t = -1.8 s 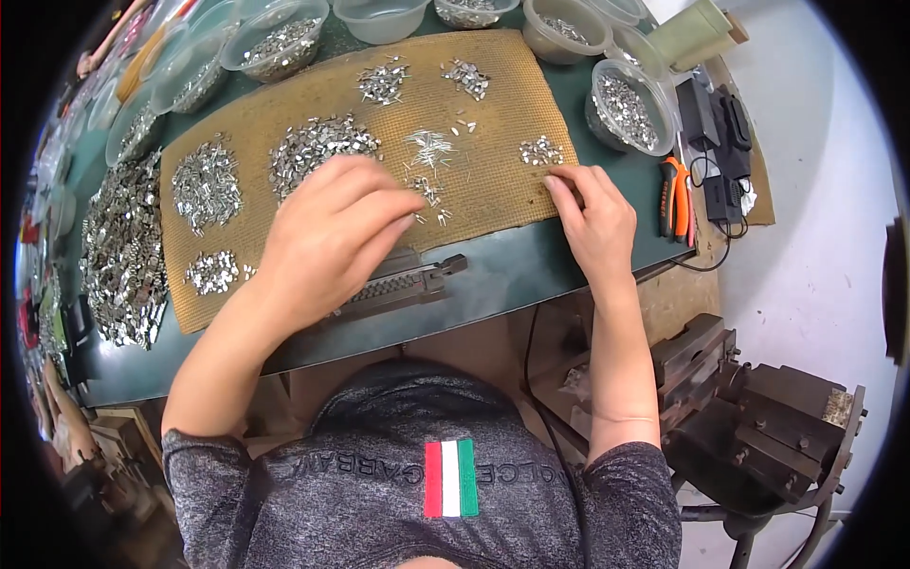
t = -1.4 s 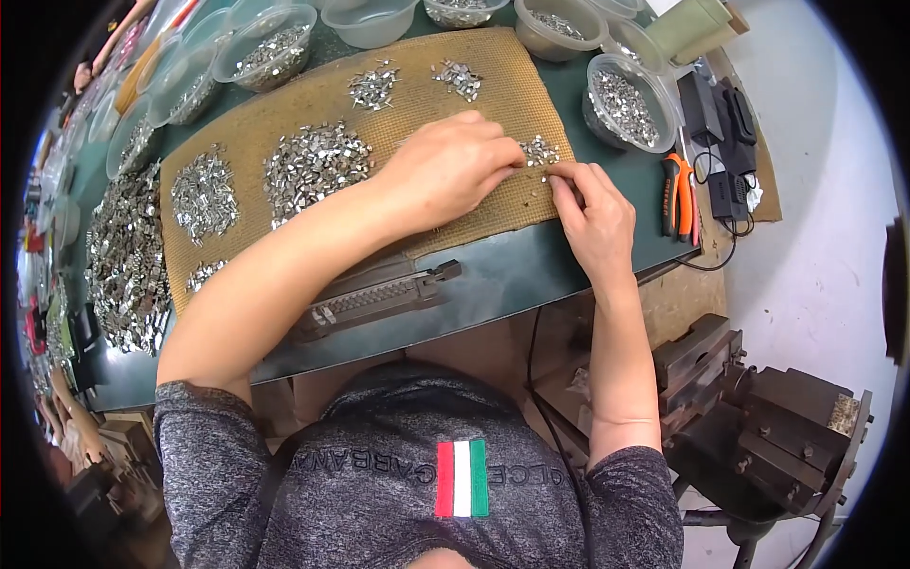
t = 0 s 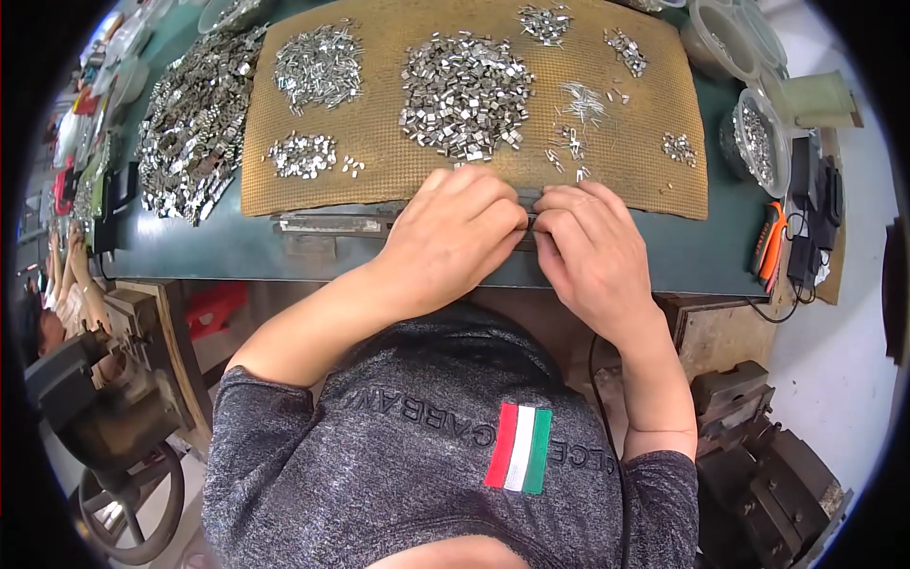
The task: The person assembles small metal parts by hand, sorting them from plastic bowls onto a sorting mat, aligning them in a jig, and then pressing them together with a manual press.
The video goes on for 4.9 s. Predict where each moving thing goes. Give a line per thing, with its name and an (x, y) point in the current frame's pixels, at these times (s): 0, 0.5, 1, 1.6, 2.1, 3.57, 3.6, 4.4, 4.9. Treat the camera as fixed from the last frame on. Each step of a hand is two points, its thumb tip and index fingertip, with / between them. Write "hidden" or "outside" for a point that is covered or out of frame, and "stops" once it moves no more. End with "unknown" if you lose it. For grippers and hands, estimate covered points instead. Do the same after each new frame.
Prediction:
left hand: (510, 235)/(516, 222) (519, 234)/(522, 210) (489, 220)/(500, 195) (370, 189)/(366, 167) (321, 183)/(321, 169) (388, 191)/(381, 180) (405, 200)/(398, 189) (371, 198)/(367, 181) (329, 177)/(326, 164)
right hand: (545, 232)/(546, 222) (685, 202)/(685, 191) (673, 189)/(676, 184) (532, 231)/(528, 220) (500, 211)/(497, 198) (525, 229)/(523, 219) (528, 229)/(524, 219) (510, 231)/(512, 218) (364, 161)/(370, 150)

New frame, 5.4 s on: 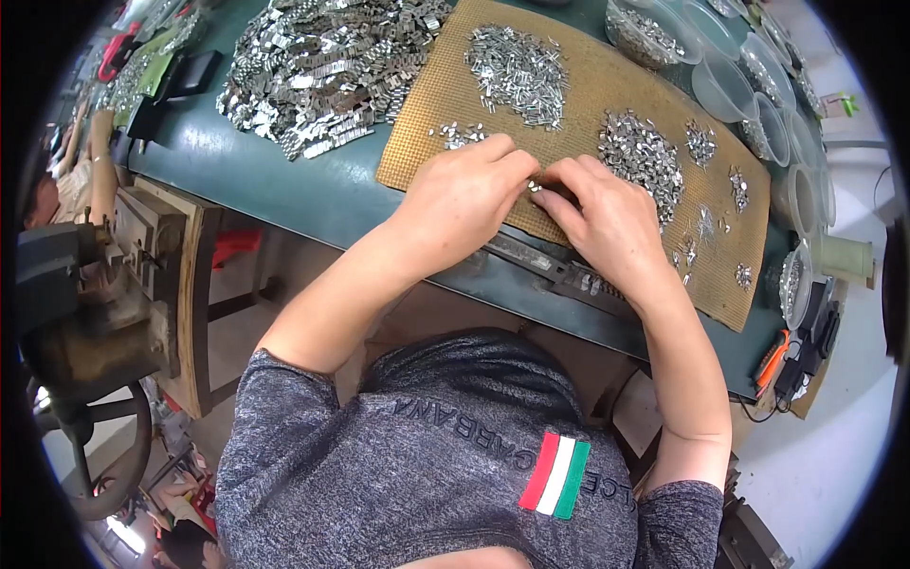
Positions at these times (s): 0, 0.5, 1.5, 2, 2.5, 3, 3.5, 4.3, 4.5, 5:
left hand: (519, 184)/(524, 173) (519, 189)/(527, 177) (575, 243)/(575, 230) (604, 298)/(617, 291) (528, 210)/(537, 191) (506, 192)/(505, 180) (518, 209)/(526, 198) (522, 198)/(519, 189) (522, 202)/(518, 193) (520, 207)/(513, 195)
right hand: (548, 194)/(554, 185) (564, 204)/(563, 192) (637, 293)/(647, 288) (633, 306)/(639, 298) (623, 298)/(636, 290) (547, 193)/(547, 184) (584, 219)/(591, 209) (622, 295)/(626, 287) (624, 286)/(628, 275) (529, 154)/(528, 147)

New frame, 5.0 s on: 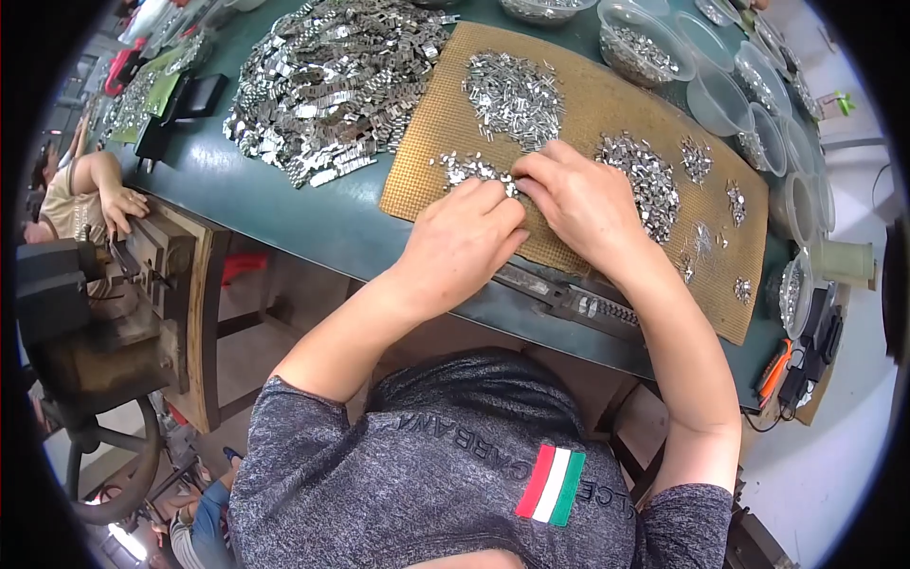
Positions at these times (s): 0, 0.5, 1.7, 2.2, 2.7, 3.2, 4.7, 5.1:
left hand: (520, 234)/(512, 223) (517, 237)/(513, 226) (578, 303)/(585, 290) (594, 315)/(597, 301) (604, 284)/(619, 269) (637, 273)/(642, 263) (610, 288)/(619, 272) (632, 313)/(636, 301)
right hand: (527, 182)/(527, 175) (549, 203)/(543, 193) (616, 321)/(620, 310) (644, 297)/(646, 286) (655, 308)/(652, 288) (654, 282)/(660, 273) (650, 326)/(657, 315) (645, 276)/(656, 273)

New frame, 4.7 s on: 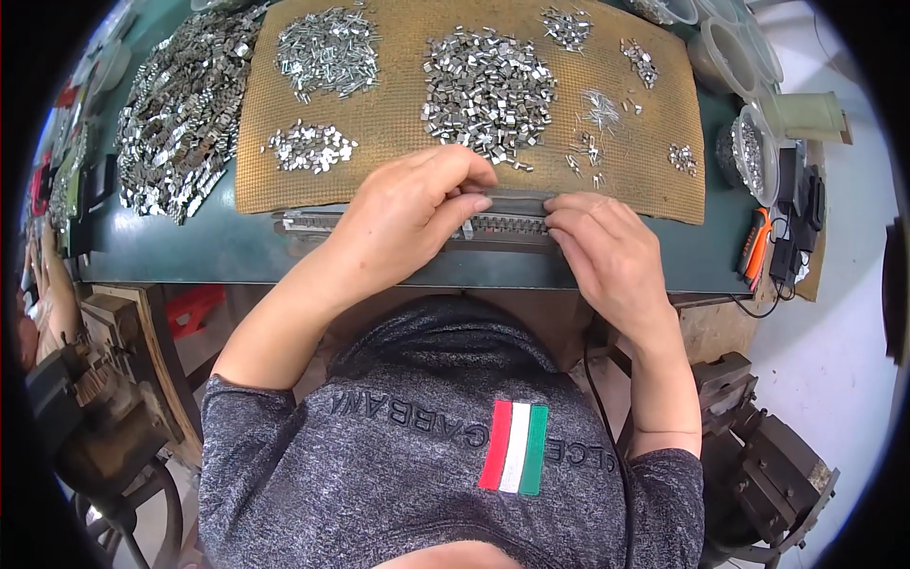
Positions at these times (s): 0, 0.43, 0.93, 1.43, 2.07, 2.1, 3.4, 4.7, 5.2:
left hand: (481, 202)/(484, 181) (523, 222)/(523, 207) (515, 187)/(521, 174) (518, 170)/(520, 161) (451, 195)/(453, 177) (452, 197)/(452, 181) (478, 185)/(491, 170) (484, 202)/(481, 187) (481, 198)/(484, 185)
right hand: (558, 231)/(559, 216) (536, 174)/(549, 167) (564, 207)/(569, 197) (546, 229)/(548, 217) (559, 198)/(545, 172) (560, 202)/(546, 177) (534, 230)/(540, 217) (544, 206)/(540, 194) (555, 191)/(552, 177)

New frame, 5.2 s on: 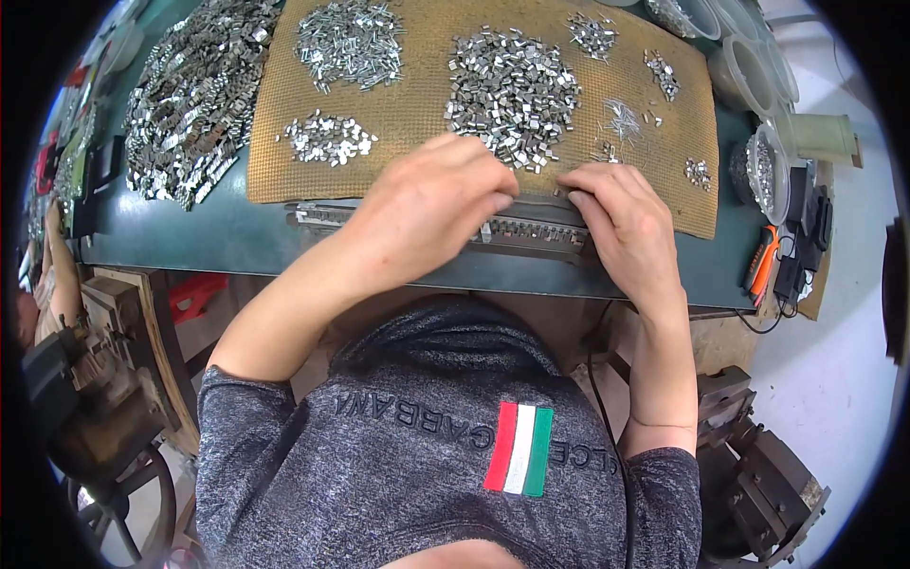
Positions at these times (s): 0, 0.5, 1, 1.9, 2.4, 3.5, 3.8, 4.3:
long metal sliding jig cover: (324, 215) (324, 215) (324, 215) (324, 215) (324, 215) (324, 215) (324, 215) (386, 226)
left hand: (499, 202)/(503, 189) (499, 178)/(498, 167) (487, 175)/(486, 161) (502, 228)/(507, 213) (468, 219)/(471, 203) (477, 219)/(473, 209) (478, 218)/(475, 208) (375, 210)/(367, 189)
right hand: (571, 198)/(570, 184) (564, 203)/(567, 191) (556, 209)/(555, 193) (540, 218)/(545, 204) (528, 201)/(529, 187) (560, 226)/(560, 211) (547, 244)/(545, 228) (600, 243)/(601, 226)

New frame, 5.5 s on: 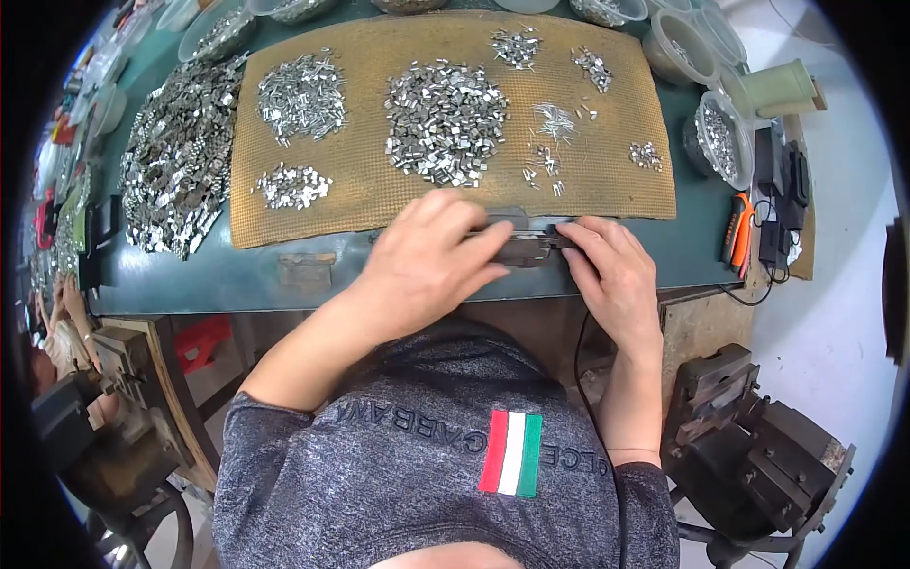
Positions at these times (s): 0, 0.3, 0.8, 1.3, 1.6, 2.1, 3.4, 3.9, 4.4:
dark toothed metal jig: (520, 248) (476, 248) (479, 264) (470, 264) (472, 262) (475, 262) (458, 258) (464, 260) (478, 260)
long metal sliding jig cover: (503, 235) (473, 232) (479, 254) (470, 256) (471, 255) (473, 254) (458, 250) (464, 252) (478, 252)
left hand: (489, 272)/(507, 226) (415, 263)/(410, 216) (421, 278)/(412, 245) (416, 280)/(408, 234) (416, 274)/(408, 235) (347, 135)/(344, 121) (364, 203)/(369, 182) (386, 218)/(384, 205) (443, 263)/(439, 253)
right hand: (570, 250)/(568, 224) (545, 259)/(553, 236) (548, 291)/(536, 233) (532, 65)/(532, 60) (545, 73)/(550, 70) (562, 146)/(565, 135) (542, 260)/(538, 250) (575, 191)/(568, 177) (576, 202)/(580, 196)

